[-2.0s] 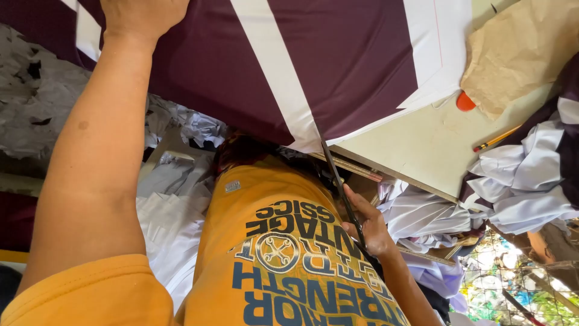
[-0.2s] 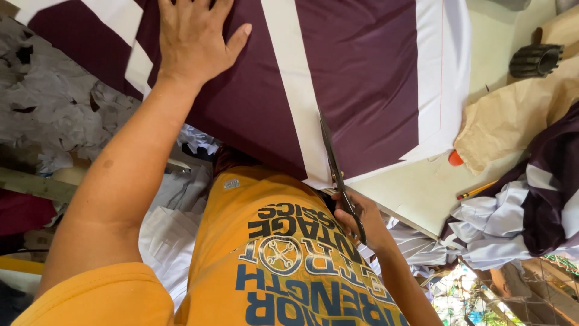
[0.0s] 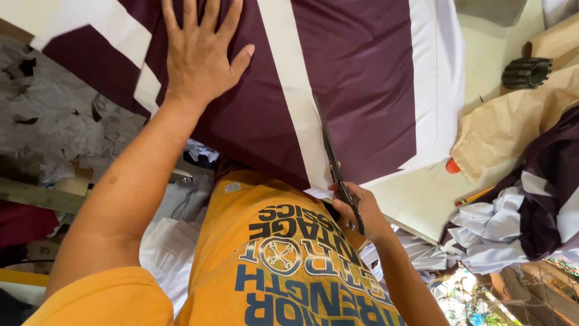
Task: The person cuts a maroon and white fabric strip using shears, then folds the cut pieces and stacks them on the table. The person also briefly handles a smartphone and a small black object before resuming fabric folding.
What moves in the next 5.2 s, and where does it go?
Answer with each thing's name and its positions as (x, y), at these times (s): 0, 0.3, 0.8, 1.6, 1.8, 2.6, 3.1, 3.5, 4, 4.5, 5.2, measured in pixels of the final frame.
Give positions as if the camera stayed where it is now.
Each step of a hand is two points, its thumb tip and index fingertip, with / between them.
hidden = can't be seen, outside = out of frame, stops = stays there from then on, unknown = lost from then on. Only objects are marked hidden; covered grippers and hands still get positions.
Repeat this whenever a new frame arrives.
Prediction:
black tailor's shears: (337, 172) (333, 155) (325, 124) (317, 91) (317, 90) (303, 30) outside outside (354, 89) (454, 179) (450, 183)
maroon panel with straight white border: (371, 86) (371, 86) (371, 86) (371, 86) (371, 86) (371, 86) (371, 86) (371, 86) (371, 86) (371, 86) (301, 47)
maroon and white striped offcut: (222, 95) (222, 95) (222, 95) (222, 95) (222, 95) (222, 95) (222, 95) (222, 95) (235, 127) (182, 134) (241, 43)
left hand: (253, 45)/outside (252, 44)/outside (248, 39)/outside outside outside outside outside outside (232, 67)/(242, 14) (173, 128)/(166, 89) (265, 91)/(259, 46)
right hand: (333, 202)/(330, 194) (331, 188)/(325, 179) (317, 151)/(317, 148) (311, 116)/(310, 115) (311, 114)/(311, 116) (294, 52)/(296, 59) (282, 12)/(287, 23) outside (338, 100)/(351, 91) (425, 193)/(453, 188) (366, 175)/(372, 163)

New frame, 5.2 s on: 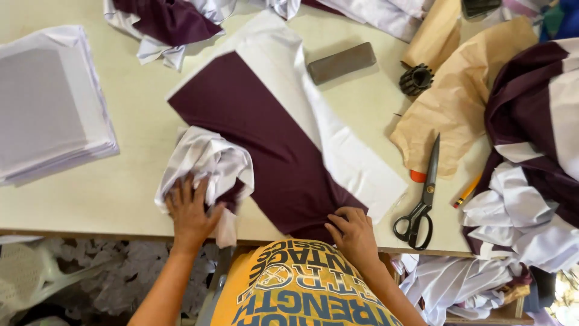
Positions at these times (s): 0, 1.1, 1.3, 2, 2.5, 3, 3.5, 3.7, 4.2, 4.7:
black tailor's shears: (428, 192) (428, 192) (428, 192) (428, 192) (428, 192) (431, 195) (407, 293) (390, 271) (386, 262) (370, 244)
maroon panel with straight white border: (276, 140) (278, 139) (246, 141) (248, 148) (256, 153) (254, 157) (261, 180) (264, 179) (266, 186) (268, 184)
maroon and white striped offcut: (206, 177) (416, 52) stops
left hand: (219, 203)/(201, 181) (224, 132)/(215, 108) (189, 125)/(178, 102) (209, 73)/(209, 60) (243, 113)/(240, 91) (345, 232)/(344, 223) (343, 232)/(347, 231) (340, 233)/(347, 233) (343, 238)/(344, 235) (343, 238)/(343, 235)
right hand: (327, 225)/(329, 212) (330, 210)/(342, 192) (299, 209)/(313, 180) (320, 242)/(338, 209) (396, 228)/(411, 210) (426, 232)/(443, 211) outside/(407, 303) (404, 308)/(389, 284) (391, 292)/(387, 279) (373, 275)/(373, 264)

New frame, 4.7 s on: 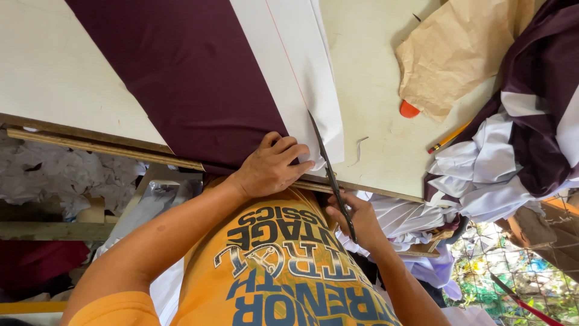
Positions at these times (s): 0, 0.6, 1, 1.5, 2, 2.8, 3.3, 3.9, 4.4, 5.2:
black tailor's shears: (332, 178) (326, 149) (315, 118) (300, 80) (309, 106) (284, 45) (276, 15) outside outside (393, 90)
maroon panel with straight white border: (217, 77) (203, 68) (199, 60) (193, 52) (199, 41) outside outside outside (179, 3) (198, 7)
left hand: (306, 169)/(307, 166) (302, 170)/(304, 167) (300, 168)/(300, 167) (299, 169)/(298, 167) (273, 117)/(272, 110) (266, 112)/(268, 104) (264, 106)/(266, 102) (263, 105)/(267, 101) (264, 108)/(267, 104) outside
right hand: (327, 212)/(329, 201) (316, 184)/(322, 176) (304, 153)/(312, 150) (291, 115)/(298, 117) (298, 138)/(305, 143) (268, 78)/(279, 90) (257, 46)/(270, 58) (246, 7)/(259, 24) outside (366, 121)/(404, 94)

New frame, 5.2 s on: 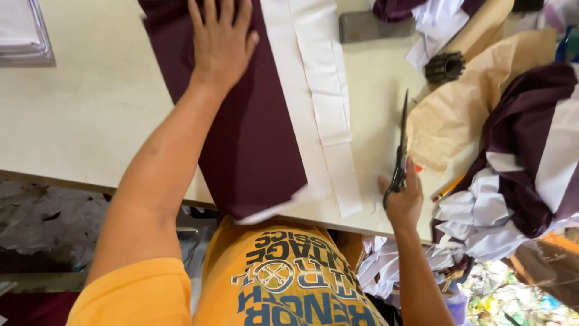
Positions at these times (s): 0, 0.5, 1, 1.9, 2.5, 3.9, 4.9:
maroon panel with straight white border: (253, 104) (247, 115) (249, 131) (224, 119) (239, 119) (249, 127) (0, 116)
left hand: (258, 41)/(253, 2) (292, 212)/(288, 207) (258, 166)/(260, 160) (141, 89)/(137, 79) (235, 36)/(233, 37) (272, 62)/(274, 58) outside
right hand: (380, 181)/(410, 160) (369, 196)/(374, 180) (307, 199)/(305, 188) (298, 170)/(301, 155) (303, 177)/(305, 170) (301, 191)/(304, 194) (196, 139)/(184, 133)

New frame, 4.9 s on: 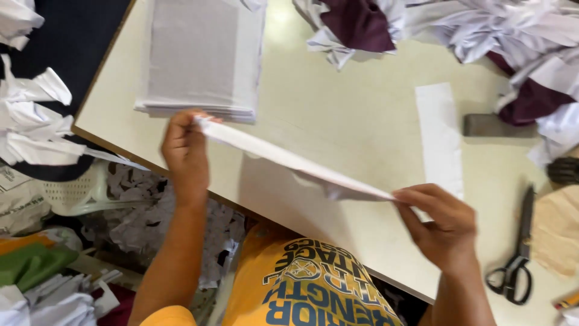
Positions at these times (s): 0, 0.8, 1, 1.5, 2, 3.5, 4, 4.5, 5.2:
maroon panel with straight white border: (294, 168) (215, 65) (225, 68) (213, 59) (219, 63) (215, 101) stops
stack of folded white fabric: (204, 54) (204, 54) (204, 54) (204, 54) (208, 57) (202, 88) stops
left hand: (200, 119)/(203, 118) outside outside (191, 99)/(192, 87) (166, 93)/(167, 91) (172, 122)/(180, 103) (247, 27)/(243, 29) (246, 33)/(245, 33) (256, 32)/(256, 34)
right hand: (397, 202)/(396, 197) (222, 100)/(225, 98) (249, 102)/(254, 101) (254, 98)/(262, 97) (252, 101)/(261, 99) (230, 144)/(231, 138) (264, 48)/(264, 43) (268, 44)/(270, 47) (270, 55)/(270, 51)

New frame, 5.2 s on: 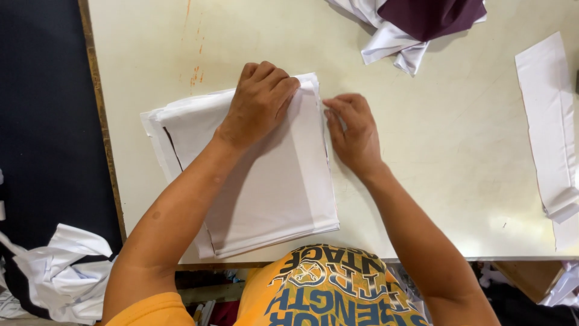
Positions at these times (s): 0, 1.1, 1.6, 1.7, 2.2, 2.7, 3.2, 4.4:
maroon panel with straight white border: (253, 168) (227, 147) (208, 106) (206, 111) stops
maroon panel with uneven white edges: (421, 20) (421, 20) outside outside (376, 213) (451, 186) (416, 196) (386, 146)
stack of folded white fabric: (252, 170) (227, 153) (207, 113) stops
left hand: (297, 87)/(297, 87) (275, 139)/(284, 110) (262, 104)/(264, 60) (275, 112)/(277, 70) (359, 213)/(369, 198) (392, 269)/(407, 269) (378, 185)/(381, 177) (500, 260)/(479, 246)
right hand: (330, 111)/(325, 104) (261, 205)/(255, 174) (366, 4)/outside (386, 0)/(392, 3) (420, 240)/(422, 227) outside (483, 242)/(502, 221) (531, 220)/(534, 224)

